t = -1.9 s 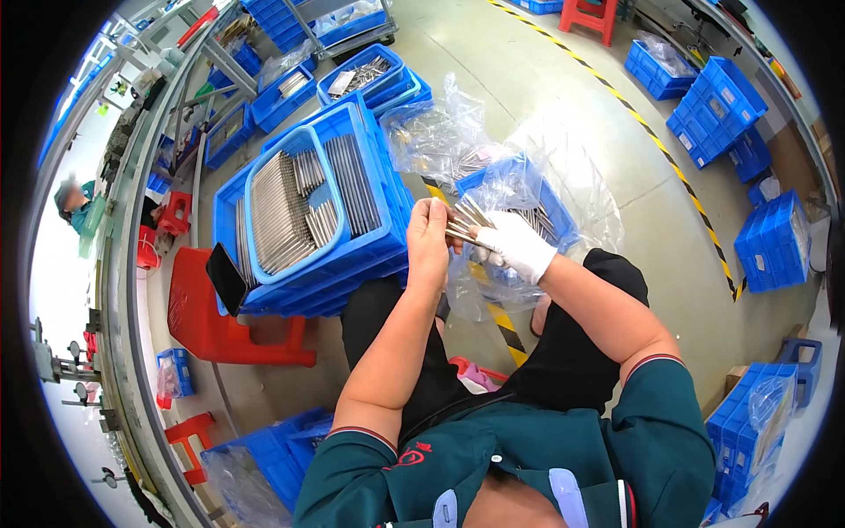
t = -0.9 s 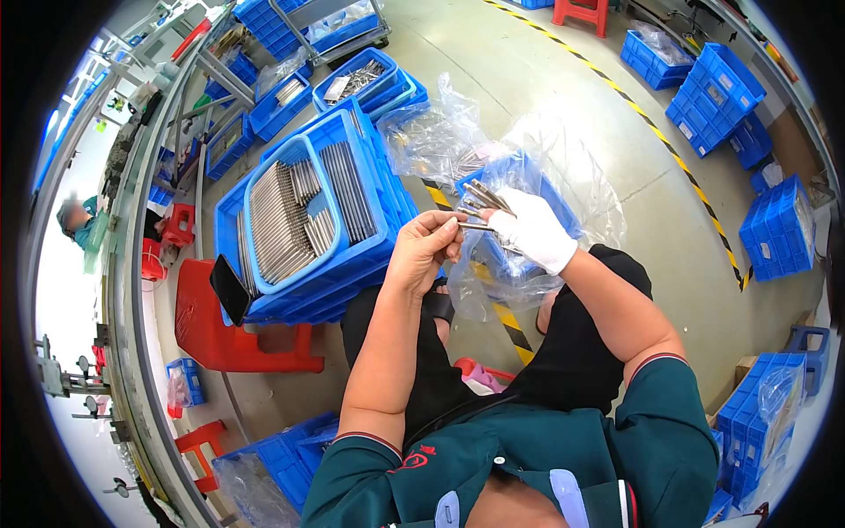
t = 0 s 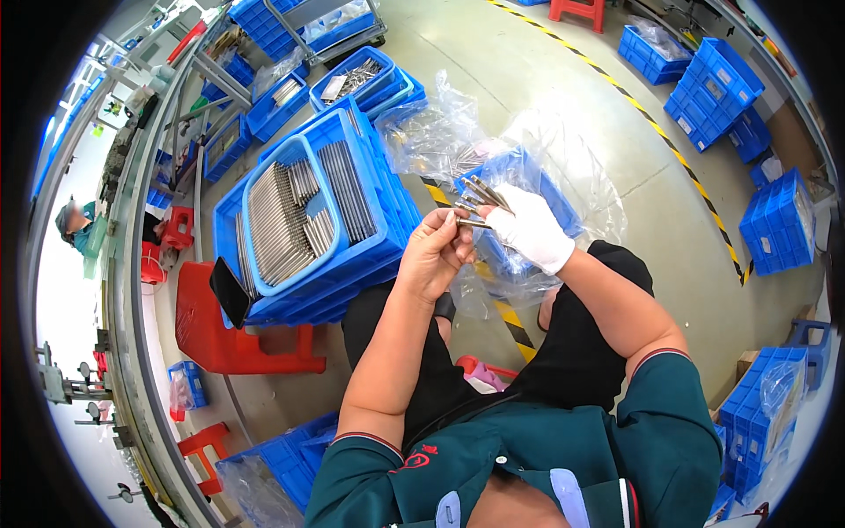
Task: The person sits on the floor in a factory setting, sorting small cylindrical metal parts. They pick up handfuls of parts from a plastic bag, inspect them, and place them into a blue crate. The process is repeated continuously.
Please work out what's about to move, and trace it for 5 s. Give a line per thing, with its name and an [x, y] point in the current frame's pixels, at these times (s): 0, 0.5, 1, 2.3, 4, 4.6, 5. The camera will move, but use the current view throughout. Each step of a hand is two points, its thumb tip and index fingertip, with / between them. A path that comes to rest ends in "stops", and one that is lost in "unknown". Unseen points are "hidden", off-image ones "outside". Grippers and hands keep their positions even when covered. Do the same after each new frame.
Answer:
bunch of metal rods: [482, 206] [481, 204] [478, 220] [470, 227] [471, 235] stops
left hand: [451, 217]/[464, 216] [429, 206]/[439, 211] [452, 219]/[455, 224] [453, 223]/[455, 227] [433, 220]/[448, 219] [438, 220]/[449, 220] [431, 217]/[433, 219]
right hand: [483, 211]/[490, 213] [485, 213]/[493, 217] [481, 227]/[493, 226] [475, 234]/[488, 234] [472, 240]/[478, 254] [471, 239]/[475, 252] [476, 235]/[482, 252]

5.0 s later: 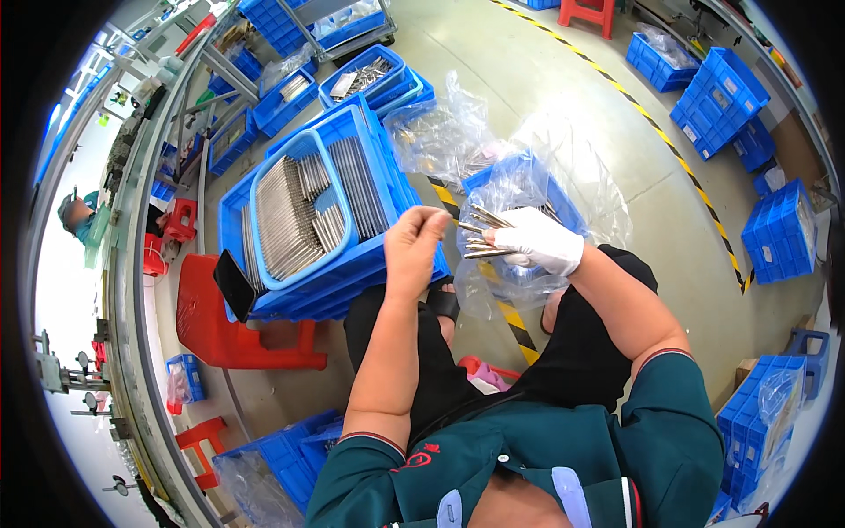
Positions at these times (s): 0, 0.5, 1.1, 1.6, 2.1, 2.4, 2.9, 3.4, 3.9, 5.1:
bunch of metal rods: [487, 234] [481, 244] [478, 243] [480, 255] [488, 219] [409, 199] [324, 166] [326, 168] [322, 166] [329, 165]
left hand: [443, 216]/[445, 218] [461, 223]/[460, 230] [452, 219]/[450, 226] [463, 228]/[463, 229] [452, 215]/[457, 223] [475, 226]/[471, 232] [477, 229]/[475, 217] [471, 241]/[462, 210] [485, 229]/[486, 212] [461, 225]/[463, 228]
right hand: [488, 235]/[493, 252] [478, 244]/[495, 258] [478, 244]/[495, 261] [480, 257]/[494, 269] [490, 223]/[491, 236] [411, 216]/[420, 215] [324, 170]/[332, 167] [323, 163]/[332, 159] [319, 150]/[321, 145] [316, 132]/[316, 132]

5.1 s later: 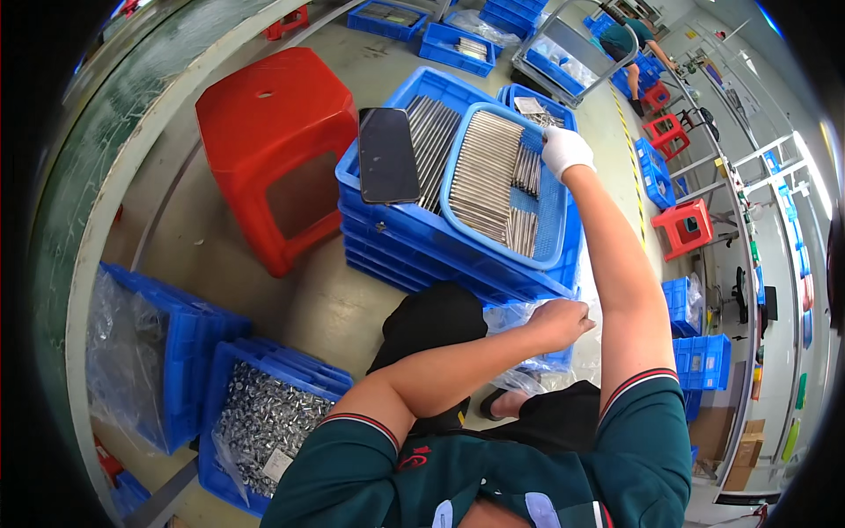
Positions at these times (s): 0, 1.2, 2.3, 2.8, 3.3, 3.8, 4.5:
left hand: [590, 324]/[578, 323] [583, 335]/[569, 330] [579, 340]/[570, 345] [589, 336]/[575, 343] [586, 340]/[573, 345] [586, 343]/[576, 348] [594, 349]/[584, 353]
right hand: [554, 147]/[547, 142] [605, 191]/[606, 181] [539, 341]/[538, 342] [530, 333]/[531, 337] [522, 334]/[519, 339] [522, 331]/[518, 336] [523, 345]/[520, 350]

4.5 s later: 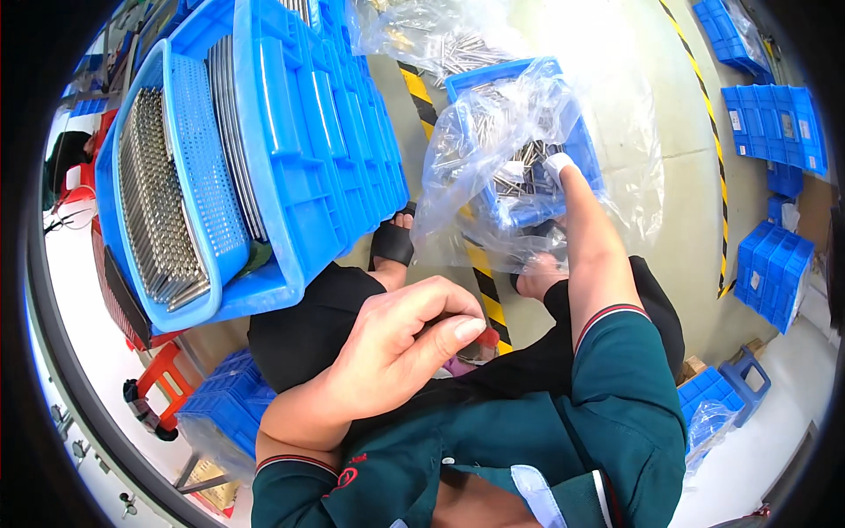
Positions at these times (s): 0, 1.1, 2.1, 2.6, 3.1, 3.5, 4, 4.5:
bunch of metal rods: hidden hidden [551, 155] [544, 157] [563, 207] [543, 190] [577, 191] [483, 224]
left hand: [480, 324]/[475, 322] [472, 322]/[467, 316] [480, 305]/[479, 308] [418, 196]/[442, 215] [472, 212]/[466, 218] [444, 185]/[466, 192] [443, 159]/[475, 181] [392, 162]/[428, 184]
right hand: [539, 162]/[540, 170] [542, 156]/[546, 158] [554, 139]/[554, 142] [570, 137]/[561, 132] [561, 178]/[547, 175] [520, 171]/[516, 183] [571, 189]/[552, 204] [464, 216]/[452, 220]

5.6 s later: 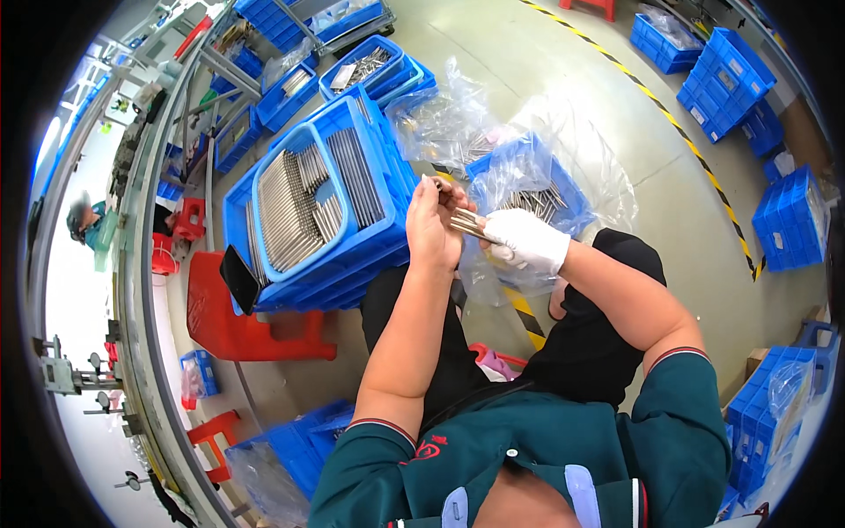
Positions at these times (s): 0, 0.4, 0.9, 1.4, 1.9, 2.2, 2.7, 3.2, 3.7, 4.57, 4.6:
bunch of metal rods: [471, 224] [488, 193] [482, 196] [481, 200] [480, 198] [487, 197] [486, 212] [492, 209] [483, 224] [481, 233] [481, 234]
left hand: [423, 178]/[444, 187] [431, 189]/[450, 200] [440, 195]/[454, 207] [453, 200]/[462, 205] [450, 200]/[461, 207] [447, 202]/[453, 207] [457, 207]/[462, 215] [442, 201]/[450, 206] [466, 216]/[466, 218] [458, 217]/[460, 219] [458, 218]/[460, 221]
right hand: [480, 226]/[485, 246] [496, 202]/[499, 215] [489, 206]/[503, 206] [488, 210]/[501, 206] [487, 208]/[499, 204] [491, 205]/[506, 207] [489, 219]/[500, 221] [495, 211]/[507, 229] [484, 228]/[498, 228] [481, 232]/[500, 241] [480, 233]/[501, 241]

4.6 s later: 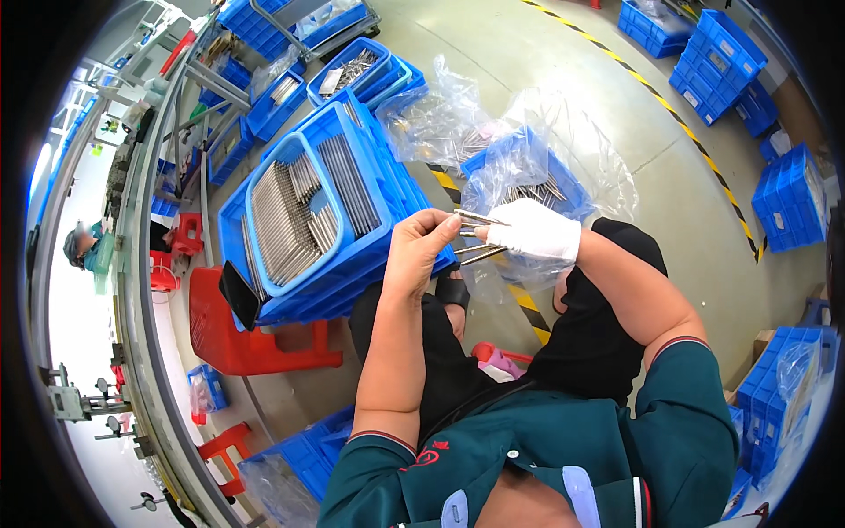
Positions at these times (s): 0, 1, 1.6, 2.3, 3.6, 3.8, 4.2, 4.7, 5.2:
bunch of metal rods: [481, 235] [483, 236] [480, 253] [522, 232] [482, 244] [482, 250] [472, 225] [487, 193] [482, 200]
left hand: [456, 220]/[458, 223] [445, 216]/[448, 215] [459, 229]/[461, 225] [507, 219]/[514, 230] [460, 186]/[455, 196] [468, 190]/[461, 196] [430, 182]/[432, 191] [434, 194]/[448, 205] [450, 204]/[460, 210]
right hand: [480, 235]/[502, 241] [480, 240]/[503, 246] [477, 252]/[500, 259] [478, 279]/[469, 278] [475, 231]/[478, 256] [470, 236]/[470, 259] [478, 224]/[479, 244] [495, 205]/[499, 214] [490, 213]/[504, 213]

